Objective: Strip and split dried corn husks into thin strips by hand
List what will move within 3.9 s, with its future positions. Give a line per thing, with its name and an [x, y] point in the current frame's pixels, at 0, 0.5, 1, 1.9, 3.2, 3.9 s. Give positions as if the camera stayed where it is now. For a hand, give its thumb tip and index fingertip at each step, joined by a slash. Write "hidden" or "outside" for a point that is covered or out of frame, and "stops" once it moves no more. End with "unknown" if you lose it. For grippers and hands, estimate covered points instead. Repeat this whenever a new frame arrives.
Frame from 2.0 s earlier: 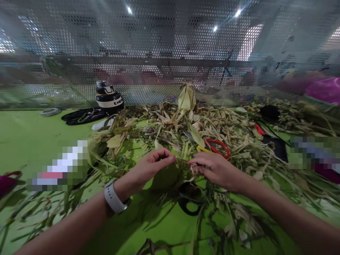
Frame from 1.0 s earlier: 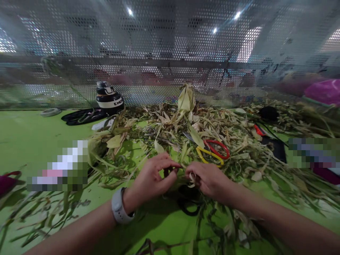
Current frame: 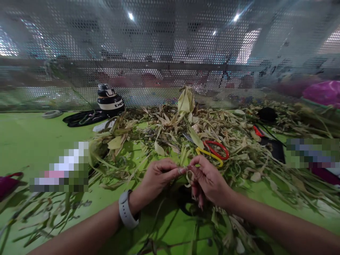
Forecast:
black-handled scissors: [186, 203] [186, 203] [186, 203] [186, 203] [201, 195] [200, 174]
small thin husk sprig: [188, 171] [179, 166] [175, 154] [181, 166] [168, 165] [167, 166]
left hand: [186, 170]/[180, 180] [176, 162]/[172, 166] [166, 148]/[163, 154] unknown
right hand: [188, 167]/[189, 170] [184, 171]/[185, 170] [195, 160]/[199, 165] [203, 148]/[204, 157] [219, 191]/[211, 191] [214, 184]/[210, 176]

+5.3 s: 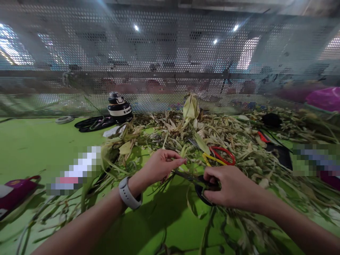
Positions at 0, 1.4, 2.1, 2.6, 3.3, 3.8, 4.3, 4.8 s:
black-handled scissors: [199, 183] [203, 184] [193, 184] [190, 181] [193, 214] [193, 209] stops
long leafy green husk sprig: hidden hidden hidden hidden [178, 156] [178, 155] [181, 150] [142, 112]
left hand: [187, 160]/[184, 167] [187, 161]/[183, 167] [185, 159]/[182, 164] [184, 159]/[181, 163] [160, 143]/[160, 137] [166, 162]/[163, 165] [167, 143]/[177, 140] [120, 97]/[131, 92]
right hand: [207, 191]/[210, 187] [214, 193]/[218, 190] [201, 192]/[206, 188] [197, 188]/[200, 182] [206, 219]/[207, 212] unknown

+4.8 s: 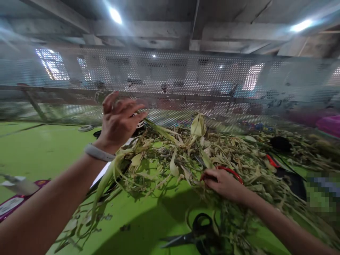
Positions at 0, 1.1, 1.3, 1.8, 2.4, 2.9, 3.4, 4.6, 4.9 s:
long leafy green husk sprig: [158, 130] [151, 133] [112, 107] [191, 154] [196, 160] [190, 152] [184, 149] [191, 167] [188, 158]
left hand: [142, 116]/[151, 113] [132, 118]/[139, 115] [105, 111]/[106, 106] [183, 135]/[193, 135] [196, 173]/[193, 182] [194, 162]/[192, 162] [187, 157]/[186, 155] [194, 168]/[194, 163] [185, 158]/[187, 150]
right hand: [207, 180]/[203, 184] [225, 152]/[226, 158] [213, 165]/[212, 165] [197, 156]/[194, 152] [207, 153]/[199, 138] [199, 157]/[200, 162] [192, 168]/[195, 169] [191, 167]/[186, 161] [189, 174]/[184, 169]

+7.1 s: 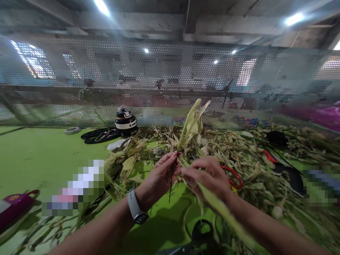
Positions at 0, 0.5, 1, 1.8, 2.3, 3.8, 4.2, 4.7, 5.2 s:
long leafy green husk sprig: [182, 147] [193, 151] [196, 151] [188, 156] [188, 155] [194, 157] [192, 155] [190, 155] [185, 154]
left hand: [178, 157]/[177, 155] [181, 165]/[180, 163] [189, 168]/[188, 165] [186, 167]/[185, 163] [185, 167]/[184, 159] [186, 169]/[186, 162] [186, 170]/[184, 158] [182, 167]/[183, 162] [182, 164]/[179, 159]
right hand: [189, 176]/[181, 171] [196, 160]/[190, 159] [193, 160]/[190, 165] [189, 159]/[196, 167] [194, 149]/[199, 162] [186, 163]/[188, 165] [189, 159]/[188, 163] [188, 158]/[187, 163] [184, 163]/[185, 169]

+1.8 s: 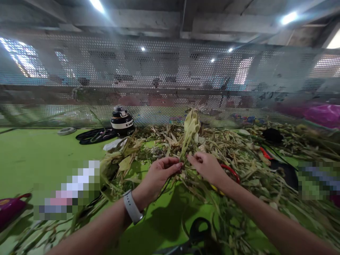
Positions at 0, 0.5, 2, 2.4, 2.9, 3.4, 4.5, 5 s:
long leafy green husk sprig: [185, 154] [185, 153] [191, 156] [189, 154] [187, 154] [183, 153] [178, 151] [187, 174]
left hand: [183, 165]/[182, 162] [183, 165]/[181, 158] [183, 168]/[183, 161] [183, 169]/[181, 157] [179, 166]/[180, 161] [179, 163]/[176, 158] [173, 160]/[173, 157] [185, 185]/[189, 188]
right hand: [186, 157]/[193, 165] [191, 147]/[196, 161] [183, 162]/[185, 164] [186, 158]/[186, 162] [185, 157]/[185, 162] [181, 162]/[182, 168] [185, 159]/[188, 165] [187, 159]/[187, 165]

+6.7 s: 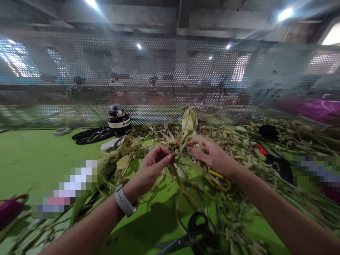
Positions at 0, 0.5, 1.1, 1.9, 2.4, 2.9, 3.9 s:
long leafy green husk sprig: [180, 155] [184, 154] [184, 163] [176, 143] [180, 151] [183, 165] [182, 165]
left hand: [175, 156]/[170, 156] [174, 156]/[169, 157] [170, 166]/[165, 164] [164, 149]/[159, 153] [171, 157]/[166, 157] [179, 165]/[174, 166] [180, 168]/[179, 163]
right hand: [189, 152]/[188, 145] [204, 156]/[203, 160] [204, 142]/[207, 150] [225, 132]/[220, 129] [207, 143]/[200, 140] [187, 152]/[185, 162] [187, 165]/[189, 168]

